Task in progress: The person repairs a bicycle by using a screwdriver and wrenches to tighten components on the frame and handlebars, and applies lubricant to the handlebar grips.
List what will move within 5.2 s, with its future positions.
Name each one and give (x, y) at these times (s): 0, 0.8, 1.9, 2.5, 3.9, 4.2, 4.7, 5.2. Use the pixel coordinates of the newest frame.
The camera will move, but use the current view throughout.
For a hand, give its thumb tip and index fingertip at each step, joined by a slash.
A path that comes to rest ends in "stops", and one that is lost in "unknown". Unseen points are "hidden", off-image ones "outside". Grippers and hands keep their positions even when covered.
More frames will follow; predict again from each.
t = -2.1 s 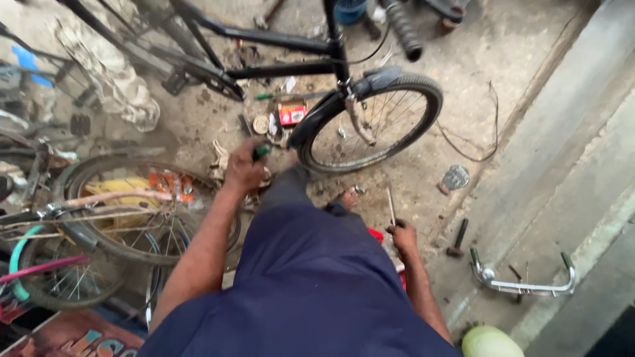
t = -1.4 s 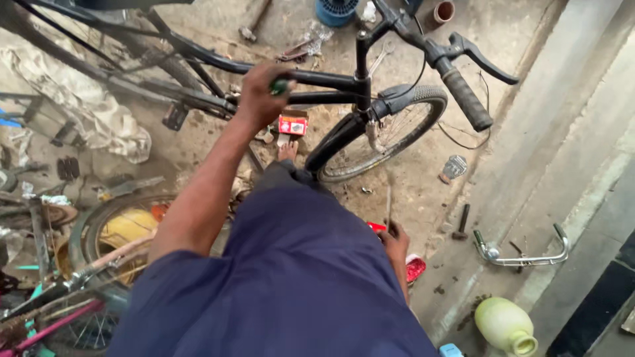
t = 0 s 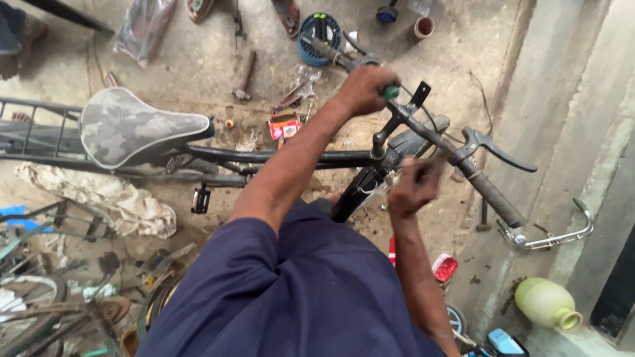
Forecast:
green-handled screwdriver: (385, 90) (394, 85) (392, 77) (389, 76) (390, 58) (387, 62) (384, 71) (382, 61)
large flat steel wrench: (433, 162) (445, 158) (499, 153) (476, 151) (524, 126) (495, 131) (411, 101) (484, 136)
left hand: (396, 87)/(399, 86) (408, 89)/(412, 84) (405, 80)/(406, 75) (404, 73)/(404, 68) (400, 61)/(400, 58) (393, 59)/(394, 56) (385, 64)/(388, 61) (378, 61)/(382, 57)
right hand: (410, 159)/(452, 143) (410, 149)/(448, 127) (439, 153)/(454, 143) (455, 153)/(481, 137) (515, 114)/(518, 113) (491, 117)/(488, 116) (417, 124)/(413, 133) (464, 124)/(452, 132)

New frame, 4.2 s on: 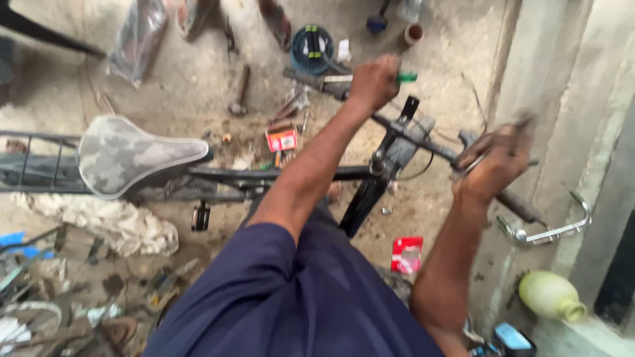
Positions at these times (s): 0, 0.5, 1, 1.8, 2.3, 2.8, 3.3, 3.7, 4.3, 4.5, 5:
green-handled screwdriver: (385, 77) (382, 87) (380, 77) (366, 80) (359, 84) (297, 65) (300, 55) (301, 94) (294, 81) (291, 92) (287, 95)
large flat steel wrench: (496, 144) (411, 117) (487, 152) (445, 138) (391, 115) (469, 108) (391, 150) (421, 154) (588, 158) (579, 151) (578, 157)
left hand: (391, 74)/(391, 71) (383, 79)/(386, 77) (375, 77)/(380, 73) (367, 78)/(371, 74) (362, 77)/(366, 73) (297, 64)/(293, 58) (311, 67)/(301, 68) (308, 85)/(312, 73) (311, 78)/(311, 74) (313, 85)/(309, 84) (306, 81)/(307, 100)
right hand: (492, 130)/(489, 129) (418, 140)/(415, 149) (465, 141)/(454, 148) (434, 136)/(436, 122) (398, 140)/(401, 130) (428, 139)/(444, 119) (379, 187)/(388, 164) (399, 194)/(415, 171) (549, 174)/(586, 154) (552, 167)/(571, 144) (560, 159)/(579, 142)

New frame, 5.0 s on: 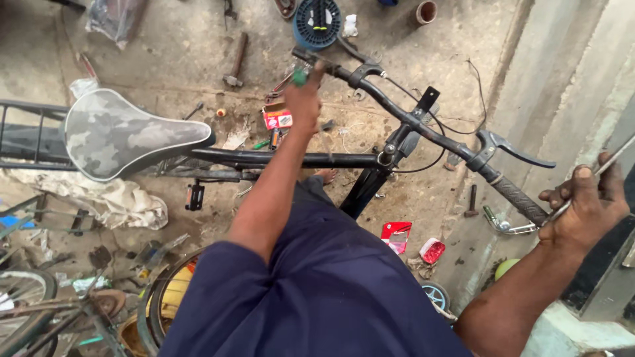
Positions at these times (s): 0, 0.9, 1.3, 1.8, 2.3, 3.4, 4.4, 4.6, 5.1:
green-handled screwdriver: (298, 78) (320, 54) (456, 199) (480, 246) (371, 271) (305, 273) (401, 202) (395, 214) (411, 208)
large flat steel wrench: (595, 174) (603, 170) (556, 242) (532, 288) (520, 285) (509, 228) (514, 193) (554, 197) (519, 206)
black bicycle with camouflage saddle: (298, 160) (309, 164) (358, 236) (382, 270) (349, 228) (336, 228) (357, 236) (361, 255) (356, 240)
left hand: (320, 65)/(318, 85) (339, 50)/(327, 65) (467, 204)/(465, 194) (485, 253)/(472, 243) (365, 284)/(365, 268) (311, 267)/(305, 262) (407, 186)/(402, 202) (406, 199)/(397, 206) (416, 201)/(415, 202)
right hand: (578, 175)/(598, 158) (571, 187)/(577, 174) (566, 230)/(561, 221) (510, 300)/(525, 285) (502, 292)/(508, 282) (507, 249)/(505, 225) (520, 227)/(510, 203) (540, 230)/(537, 202) (523, 242)/(515, 208)

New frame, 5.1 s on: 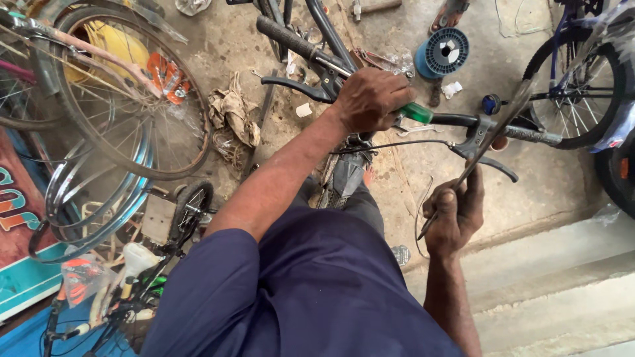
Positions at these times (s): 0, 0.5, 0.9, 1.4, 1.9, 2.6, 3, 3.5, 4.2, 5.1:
green-handled screwdriver: (395, 101) (396, 93) (395, 80) (386, 83) (379, 87) (368, 73) (364, 65) (347, 63) (328, 90) (339, 67)
large flat steel wrench: (486, 147) (525, 166) (548, 216) (420, 115) (521, 175) (508, 163) (531, 173) (403, 121) (392, 132) (362, 102)
black bicycle with camouflage saddle: (339, 52) (343, 52) (342, 47) (337, 45) (336, 44) (327, 38) (319, 31) (314, 31) (310, 37) (307, 24)
left hand: (406, 97)/(404, 98) (414, 84)/(406, 82) (403, 71)/(399, 73) (389, 65)/(382, 73) (400, 77)/(383, 73) (366, 52)/(372, 61) (370, 45)/(374, 51) (362, 46)/(364, 52) (341, 63)/(352, 67) (344, 42)/(361, 42)
right hand: (449, 189)/(474, 159) (464, 190)/(495, 169) (515, 203)/(497, 191) (418, 158)/(421, 135) (502, 179)/(481, 169) (487, 180)/(467, 181) (454, 159)/(441, 155) (403, 144)/(421, 114) (380, 147)/(396, 120) (353, 134)/(371, 104)

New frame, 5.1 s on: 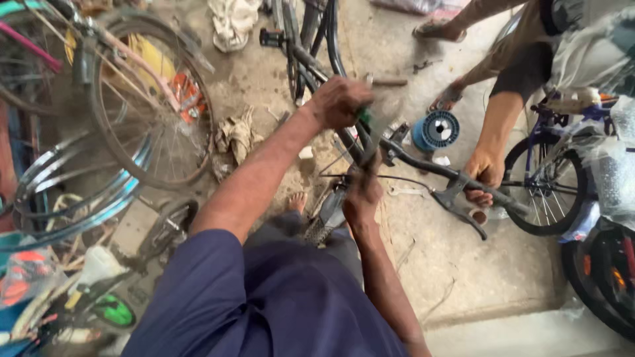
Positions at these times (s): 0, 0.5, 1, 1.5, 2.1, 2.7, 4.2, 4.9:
green-handled screwdriver: (359, 113) (354, 109) (351, 106) (349, 102) (348, 97) (322, 74) (333, 64) (332, 111)
large flat steel wrench: (372, 147) (417, 202) (382, 157) (365, 123) (368, 123) (358, 127) (407, 196) (424, 179)
black bicycle with camouflage saddle: (340, 74) (337, 74) (337, 74) (335, 70) (331, 67) (330, 70) (326, 77) (315, 70)
left hand: (367, 94)/(381, 97) (361, 91)/(364, 98) (352, 90)/(362, 95) (357, 87)/(357, 93) (362, 91)/(355, 88) (341, 69)/(335, 72) (330, 69)/(329, 69) (353, 105)/(344, 108)
right hand: (359, 172)/(380, 150) (390, 183)/(415, 163) (376, 173)/(395, 149) (356, 150)/(375, 132) (373, 160)/(384, 144) (361, 152)/(375, 131) (385, 223)/(406, 210) (380, 215)/(407, 194)

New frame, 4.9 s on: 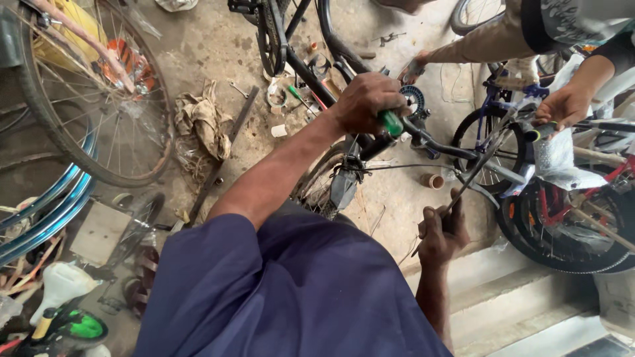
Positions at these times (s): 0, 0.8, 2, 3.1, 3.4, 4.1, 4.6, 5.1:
green-handled screwdriver: (382, 112) (428, 207) (438, 139) (432, 134) (431, 133) (428, 133) (433, 137) (438, 132)
large flat steel wrench: (471, 177) (468, 169) (463, 104) (444, 95) (445, 93) (444, 94) (451, 93) (455, 86)
black bicycle with camouflage saddle: (355, 64) (358, 76) (386, 70) (379, 62) (379, 57) (374, 60) (381, 61) (378, 56)
left hand: (407, 108)/(395, 110) (415, 257)/(467, 216) (373, 71)/(362, 82) (345, 69)/(346, 56) (343, 47)/(339, 52) (376, 70)/(355, 76) (380, 74)/(363, 67) (403, 57)/(376, 51)
right hand: (429, 210)/(452, 189) (451, 208)/(441, 182) (443, 128)/(442, 117) (432, 119)/(430, 108) (431, 119)/(430, 107) (430, 116)/(429, 105) (436, 119)/(434, 108) (440, 114)/(438, 103)

